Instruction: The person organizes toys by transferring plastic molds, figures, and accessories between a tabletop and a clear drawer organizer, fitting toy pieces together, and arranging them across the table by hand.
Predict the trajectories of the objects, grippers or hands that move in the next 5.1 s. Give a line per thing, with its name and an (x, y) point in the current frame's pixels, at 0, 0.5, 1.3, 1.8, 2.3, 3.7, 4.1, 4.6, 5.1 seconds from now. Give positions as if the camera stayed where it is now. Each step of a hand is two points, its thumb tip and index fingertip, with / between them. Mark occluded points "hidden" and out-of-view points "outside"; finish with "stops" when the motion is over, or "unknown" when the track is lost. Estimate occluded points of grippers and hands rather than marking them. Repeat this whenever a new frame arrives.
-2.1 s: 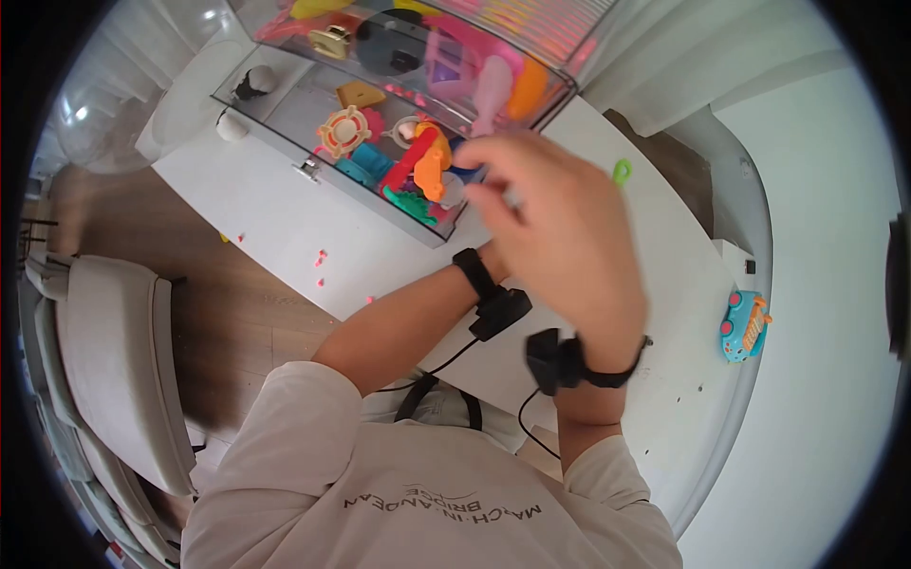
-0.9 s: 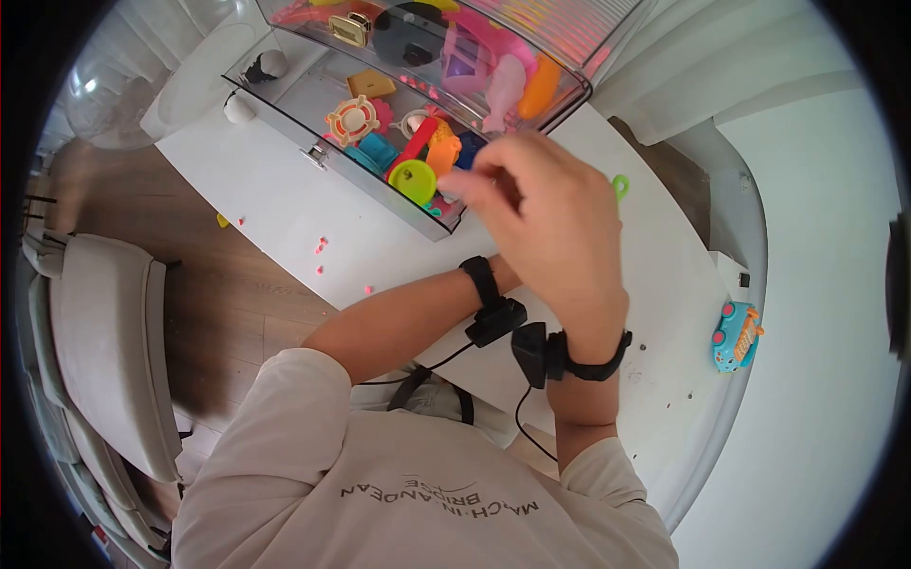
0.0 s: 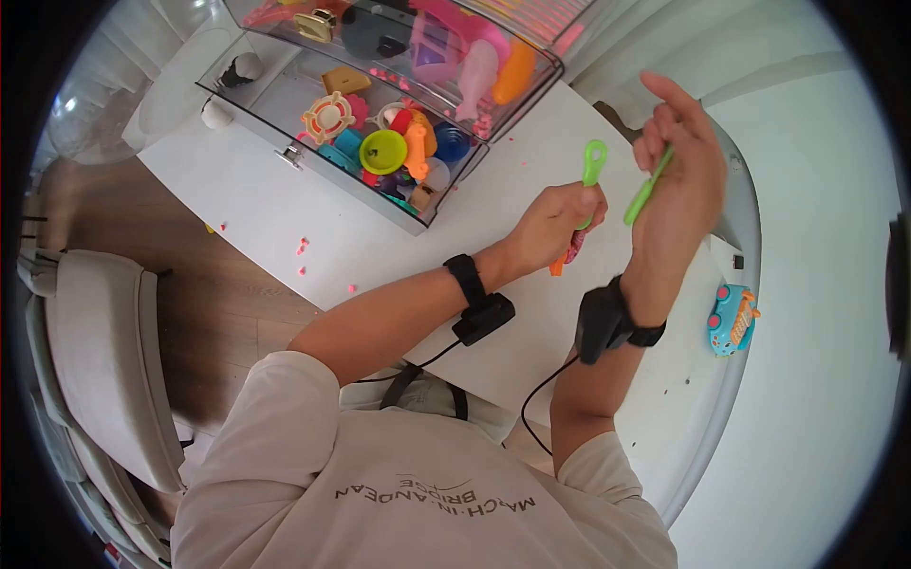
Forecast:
green plastic toy tool with loop handle: (592, 171) (591, 162) (470, 160) (376, 168) stops
green plastic toy knife: (648, 186) (580, 184) (446, 160) (356, 154) stops
flat orange toy piece: (558, 263) (552, 257) (558, 248) (562, 243) (548, 231) (482, 189) (421, 130) stops
small round pink toy: (575, 245) (573, 239) (574, 240) (574, 241) (560, 237) (578, 199) (599, 194) (547, 157) (412, 178)
left hand: (594, 190)/(592, 226) (609, 194)/(592, 214) (626, 245)/(589, 244) (597, 198)/(614, 199) (569, 158)/(604, 191) (571, 175)/(581, 168) (600, 193)/(610, 176) (565, 158)/(594, 160) (560, 156)/(576, 162)
right hand: (662, 124)/(647, 91) (580, 125)/(576, 92) (378, 185)/(373, 155) (631, 153)/(623, 133) (565, 212)/(571, 188) (519, 184)/(514, 162) (527, 170)/(533, 145) (547, 171)/(553, 132) (450, 269)/(489, 160)

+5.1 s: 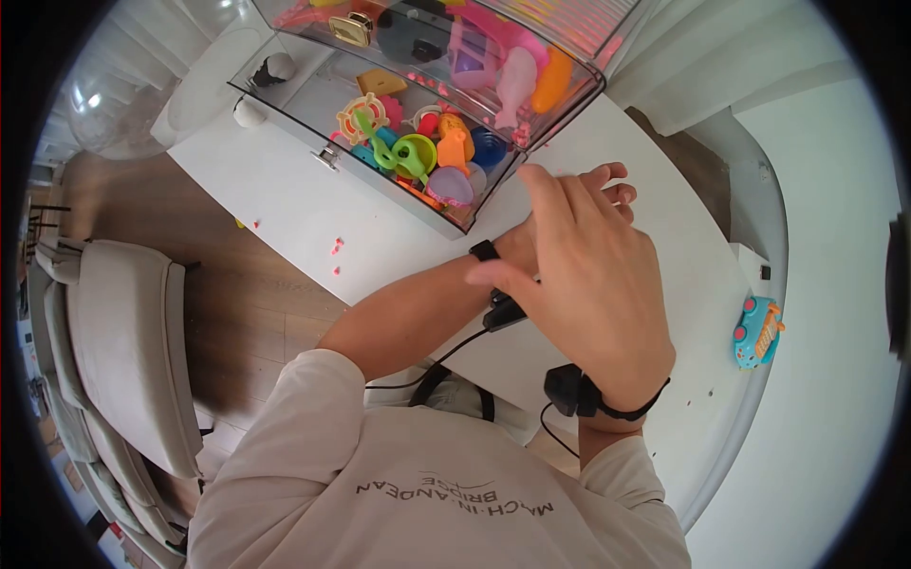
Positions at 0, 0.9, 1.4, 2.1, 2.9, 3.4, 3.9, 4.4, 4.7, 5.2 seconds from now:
clear drawer with silver handle: (357, 144) (374, 127) (392, 104) (413, 117) stops
left hand: (594, 165)/(610, 171) (593, 187)/(603, 197) (585, 183)/(598, 193) (589, 169)/(608, 181) (641, 266)/(635, 267) (639, 252)/(636, 259) (613, 255)/(611, 264) (620, 248)/(616, 253) (621, 249)/(617, 254) (614, 226)/(609, 241)
right hand: (485, 277)/(526, 170) (482, 194)/(536, 159) (502, 179)/(534, 185) (608, 191)/(598, 188) (664, 244)/(650, 239) (655, 245)/(641, 240) (675, 257)/(660, 241) (681, 276)/(670, 265) stops

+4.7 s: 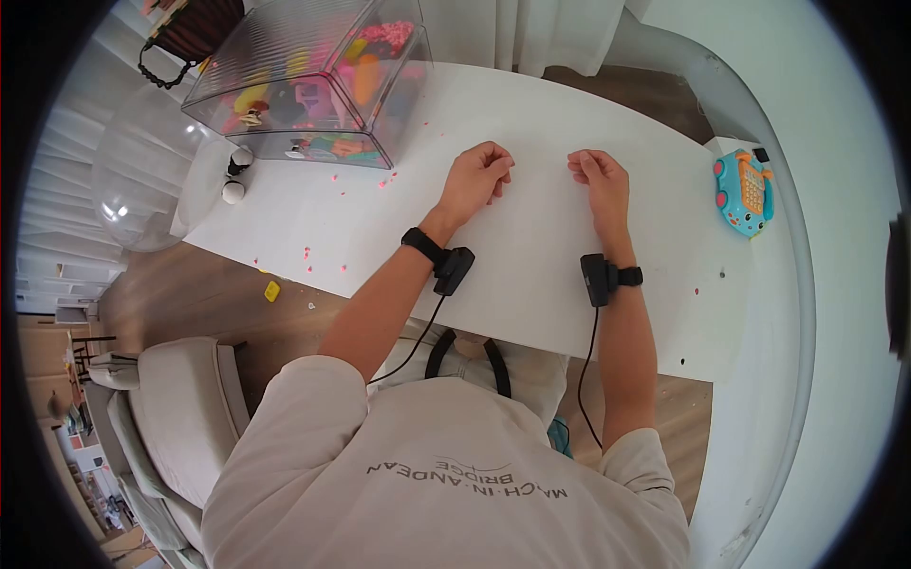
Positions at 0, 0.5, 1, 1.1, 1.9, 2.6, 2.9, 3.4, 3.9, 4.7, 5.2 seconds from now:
clear drawer with gold handle: (275, 104) (275, 104) (271, 109) (273, 109) (253, 155) stops
yellow plastic mold: hidden hidden hidden hidden (249, 119) (277, 118) (287, 118) (302, 118) (309, 119) hidden hidden
bright pink toy chair: hidden hidden hidden hidden (250, 153) (250, 153) (250, 153) (250, 153) (250, 153) (259, 152) (273, 152)
left hand: (509, 162)/(511, 168) (434, 135)/(444, 148) (252, 109)/(239, 113) (258, 111)/(244, 112) (221, 162)/(215, 164) (256, 182)/(263, 181) (257, 183)/(264, 180) (255, 182)/(264, 179) (256, 180)/(265, 178) (263, 176)/(270, 175) (266, 175)/(272, 174)
right hand: (585, 154)/(575, 156) (586, 153)/(574, 156) (584, 155)/(574, 158) (584, 155)/(575, 160) (582, 152)/(574, 157) (191, 154)/(217, 127) (230, 135)/(257, 112) (266, 129)/(288, 129) (303, 129)/(296, 133) (289, 144)/(292, 120) (292, 154)/(299, 133)

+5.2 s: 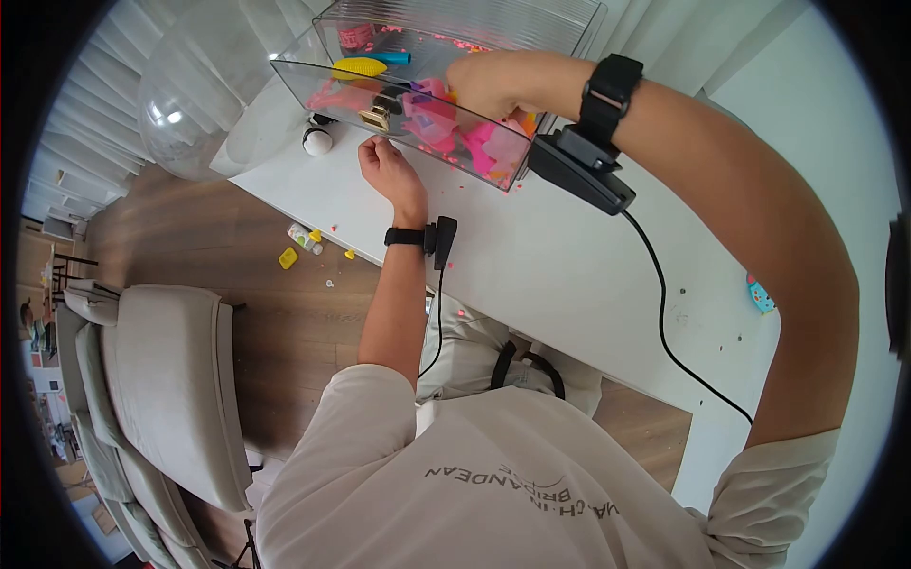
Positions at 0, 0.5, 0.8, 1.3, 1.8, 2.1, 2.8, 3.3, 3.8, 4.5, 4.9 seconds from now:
pink plastic mold: hidden hidden hidden hidden hidden hidden hidden (504, 109) (592, 81) (522, 210) (522, 210)
pink plastic mold: hidden hidden hidden hidden hidden hidden hidden (430, 63) (552, 41) (581, 197) (573, 194)
yellow plastic mold: hidden (449, 92) (440, 92) (458, 100) (453, 118) (460, 119) (462, 110) (454, 60) (544, 50) (576, 179) (575, 183)
right hand: (471, 134)/(474, 114) (474, 136)/(476, 111) (468, 130)/(473, 107) (491, 92)/(481, 75) (503, 129)/(483, 113) (507, 151)/(471, 124) (497, 139)/(475, 123) (491, 108)/(468, 86) (613, 65)/(588, 35) (580, 193)/(580, 177) (586, 116)/(589, 111)

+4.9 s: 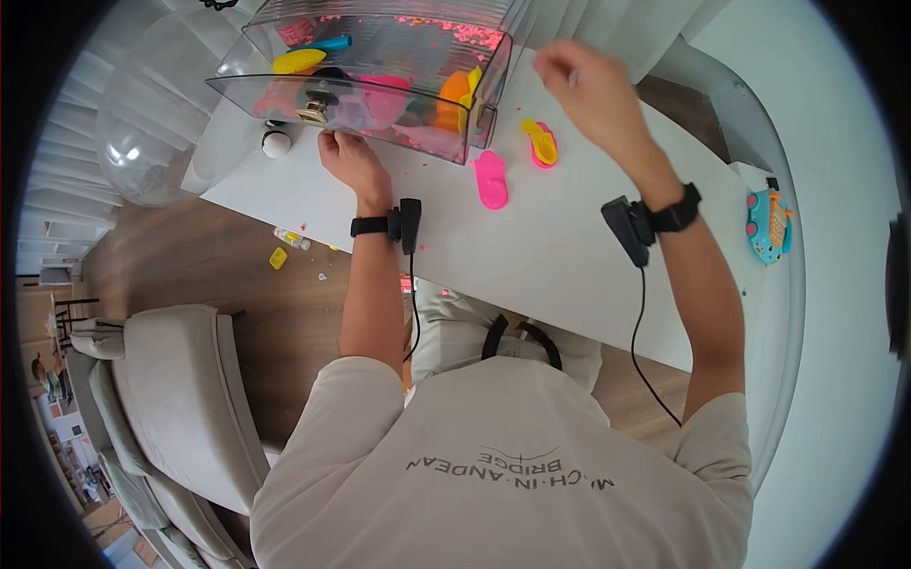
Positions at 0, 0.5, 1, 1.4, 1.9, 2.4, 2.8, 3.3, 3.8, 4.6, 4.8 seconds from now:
clear drawer with gold handle: (342, 102) (342, 102) (342, 102) (344, 101) (344, 103) (343, 105) (343, 102) (341, 100) (367, 60) (374, 50) (374, 50)
pink plastic mold: (491, 181) (491, 181) (491, 181) (491, 181) (491, 181) (491, 181) (491, 181) (491, 181) (491, 181) (496, 181) (510, 168)
pink plastic mold: (544, 154) (544, 154) (544, 154) (544, 154) (544, 154) (544, 154) (544, 154) (544, 154) (544, 154) (553, 164) (582, 160)
yellow plastic mold: (541, 141) (541, 141) (541, 141) (541, 141) (541, 141) (541, 141) (541, 141) (541, 141) (541, 141) (554, 148) (587, 146)
yellow plastic mold: (471, 91) (471, 91) (471, 91) (471, 91) (471, 91) (471, 91) (441, 112) (450, 65) (619, 125) (567, 136) (600, 136)
bright pink toy chair: (384, 98) (384, 98) (384, 98) (384, 98) (405, 39) (390, 43) (369, 86) (379, 56) (379, 56) hidden hidden
left hand: (340, 131)/(349, 130) (337, 131)/(344, 128) (304, 131)/(296, 121) (297, 129)/(302, 113) (298, 125)/(304, 114) (297, 126)/(303, 113) (305, 119)/(304, 116) (312, 113)/(280, 115) (356, 75)/(311, 65) (482, 151)/(474, 150) (520, 164)/(512, 156)
right hand: (539, 70)/(544, 65) (340, 62)/(347, 80) (571, 51)/(558, 52) (433, 84)/(412, 91) (460, 108)/(443, 91) (460, 106)/(408, 67) (412, 108)/(350, 83) (549, 19)/outside (636, 127)/(612, 89) (546, 174)/(538, 144) (566, 162)/(563, 136)

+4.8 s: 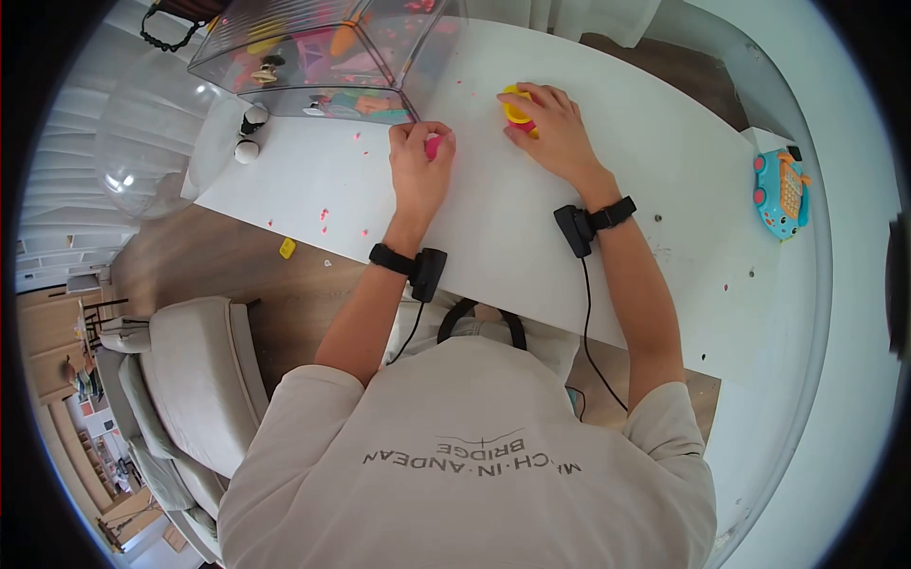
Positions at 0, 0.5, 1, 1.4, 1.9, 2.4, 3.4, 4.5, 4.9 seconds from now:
pink plastic mold: (438, 145) (499, 111) (515, 87) hidden hidden hidden hidden hidden hidden
pink plastic mold: (522, 125) (537, 124) (526, 115) hidden hidden hidden hidden (520, 99) (519, 108)
yellow plastic mold: (514, 108) (529, 111) (532, 98) (524, 92) (519, 93) (517, 105) (508, 99) (495, 72) (508, 83)
yellow plastic mold: (518, 94) (532, 107) (545, 120) (544, 113) (573, 84) (508, 53) (479, 38) stops
left hand: (450, 139)/(444, 132) (510, 106)/(503, 90) (529, 81)/(532, 61) (543, 125)/(548, 78) (531, 115)/(539, 95) (523, 135)/(537, 118) (517, 125)/(528, 105) (518, 109)/(508, 59) (518, 110)/(514, 90)
right hand: (508, 130)/(500, 103) (518, 126)/(516, 97) (545, 148)/(532, 87) (558, 129)/(549, 97) (584, 96)/(585, 88) (529, 55)/(538, 48) (498, 66)/(487, 50) (516, 84)/(511, 65) (530, 67)/(520, 60)

